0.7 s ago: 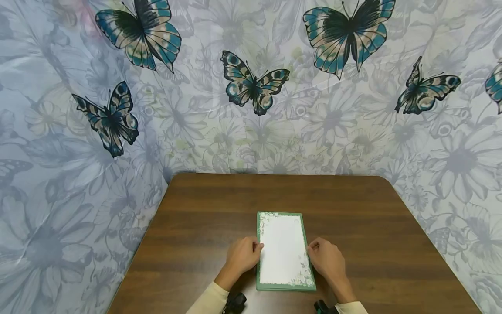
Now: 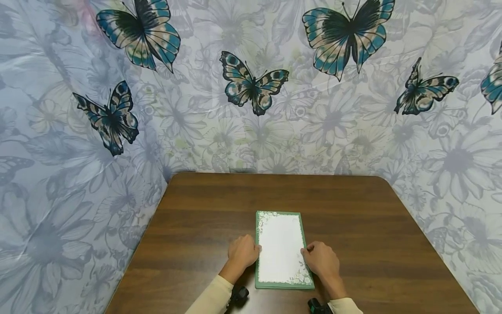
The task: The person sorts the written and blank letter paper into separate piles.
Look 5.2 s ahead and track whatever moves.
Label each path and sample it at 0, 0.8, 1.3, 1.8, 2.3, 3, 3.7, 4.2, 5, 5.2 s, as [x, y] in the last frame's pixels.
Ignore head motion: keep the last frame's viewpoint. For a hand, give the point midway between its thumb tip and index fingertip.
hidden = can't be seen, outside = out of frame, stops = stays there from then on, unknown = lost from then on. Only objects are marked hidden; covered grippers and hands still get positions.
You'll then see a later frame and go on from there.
blank green-bordered letter paper: [282, 249] [281, 246] [280, 245] [281, 244] [273, 242] [266, 241] [248, 239] [235, 240] [226, 245] [225, 246]
left hand: [255, 252] [255, 252] [255, 251] [254, 250] [248, 241] [244, 235] [227, 232] [214, 232] [206, 235] [205, 237]
right hand: [305, 252] [305, 246] [302, 243] [301, 238] [292, 235] [289, 238] [272, 240] [258, 241] [248, 247] [247, 249]

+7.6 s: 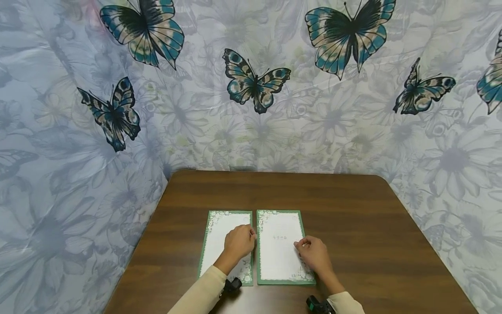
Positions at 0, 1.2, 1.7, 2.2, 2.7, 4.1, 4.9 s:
written green-bordered letter paper: [282, 246] [282, 246] [282, 246] [285, 249] [285, 248] [294, 240] [328, 247]
left hand: [255, 239] [269, 247] [269, 248] [269, 249] [268, 248] [265, 240] [301, 245]
right hand: [298, 248] [299, 252] [299, 254] [299, 246] [308, 232] [313, 224] [353, 240]

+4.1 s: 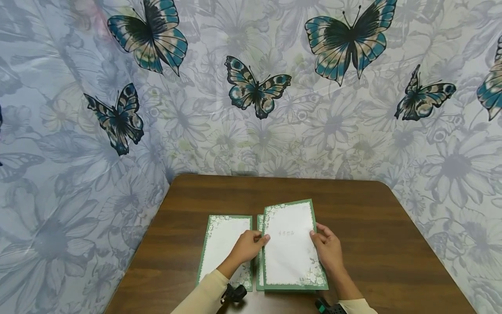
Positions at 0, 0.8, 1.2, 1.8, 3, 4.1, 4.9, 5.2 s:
written green-bordered letter paper: [292, 244] [328, 252] [338, 256] [341, 255] [339, 255] stops
left hand: [265, 244] [301, 250] [313, 255] [318, 255] [315, 254] [304, 238] [266, 239] [267, 246]
right hand: [313, 229] [354, 246] [365, 248] [366, 247] [363, 248] [336, 238] [290, 249] [292, 250]

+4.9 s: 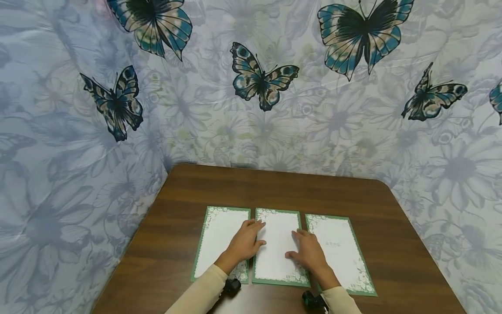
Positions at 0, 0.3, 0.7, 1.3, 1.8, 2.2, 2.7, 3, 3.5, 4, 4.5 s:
blank green-bordered letter paper: [278, 245] [278, 245] [278, 245] [277, 246] [281, 246] [281, 248] [282, 247] [280, 242] [263, 233] [244, 237] [228, 242]
left hand: [265, 235] [265, 242] [265, 242] [265, 246] [266, 247] [266, 247] [265, 242] [255, 231] [238, 227] [219, 228] [204, 232]
right hand: [289, 246] [291, 246] [291, 246] [290, 236] [304, 225] [299, 231] [299, 230] [296, 225] [284, 221] [265, 231] [249, 236]

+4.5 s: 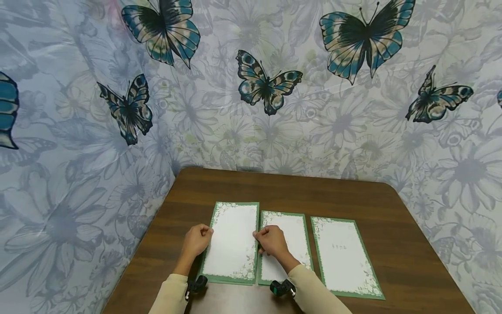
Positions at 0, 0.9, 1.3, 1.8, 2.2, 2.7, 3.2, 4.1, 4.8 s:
written green-bordered letter paper: [289, 242] [289, 242] [289, 242] [289, 242] [289, 242] [289, 242] [289, 242] [289, 242] [276, 222]
left hand: [210, 232] [208, 234] [208, 234] [209, 232] [231, 230] [259, 230] [271, 238] [273, 241] [273, 243]
right hand: [254, 237] [253, 241] [254, 240] [254, 240] [254, 241] [270, 236] [288, 234] [298, 242] [302, 235]

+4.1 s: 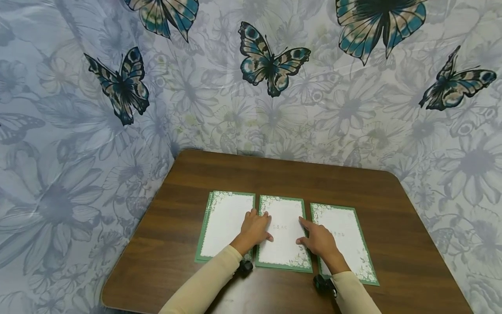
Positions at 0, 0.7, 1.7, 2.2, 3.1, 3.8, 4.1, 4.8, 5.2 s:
written green-bordered letter paper: [283, 232] [283, 232] [285, 235] [299, 235] [341, 240] [348, 243] [348, 244] [346, 244] [344, 245]
left hand: [272, 230] [273, 232] [273, 232] [277, 224] [313, 231] [323, 237] stops
right hand: [298, 231] [303, 225] [306, 219] [321, 216] [366, 233] [375, 235] [375, 235] [371, 236] [369, 237]

